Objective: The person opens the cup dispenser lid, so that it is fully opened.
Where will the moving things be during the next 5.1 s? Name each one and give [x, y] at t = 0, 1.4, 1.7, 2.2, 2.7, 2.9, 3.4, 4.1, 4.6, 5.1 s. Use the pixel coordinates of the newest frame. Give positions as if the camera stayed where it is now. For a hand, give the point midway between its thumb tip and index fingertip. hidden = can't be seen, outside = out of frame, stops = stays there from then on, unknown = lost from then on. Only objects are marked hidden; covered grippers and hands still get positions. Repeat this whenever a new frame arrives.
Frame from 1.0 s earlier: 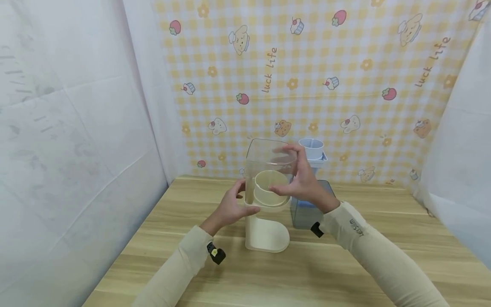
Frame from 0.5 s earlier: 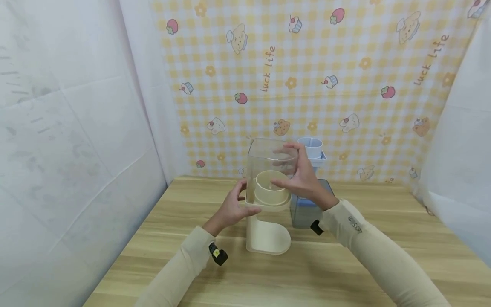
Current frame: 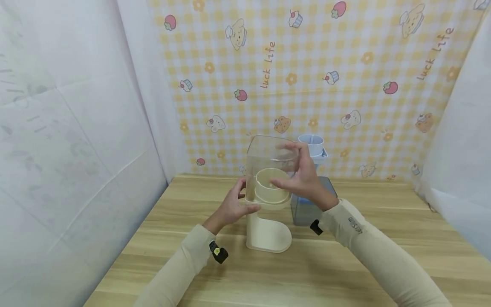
clear plastic dispenser lid: [271, 168] [300, 149] [313, 152] [318, 169] [315, 188] [311, 193] [296, 206] [278, 221] [274, 219] [274, 218]
cream cup dispenser base: [268, 211] [266, 210] [265, 208] [262, 207] [259, 205] [258, 203] [256, 201] [256, 194] [257, 186] [257, 178]
left hand: [255, 191] [252, 188] [250, 187] [245, 187] [237, 183] [235, 183] [238, 181] [245, 177] [247, 170] [249, 164]
right hand: [275, 160] [307, 140] [321, 142] [329, 158] [328, 177] [322, 185] [305, 205] [282, 217] [279, 216] [277, 213]

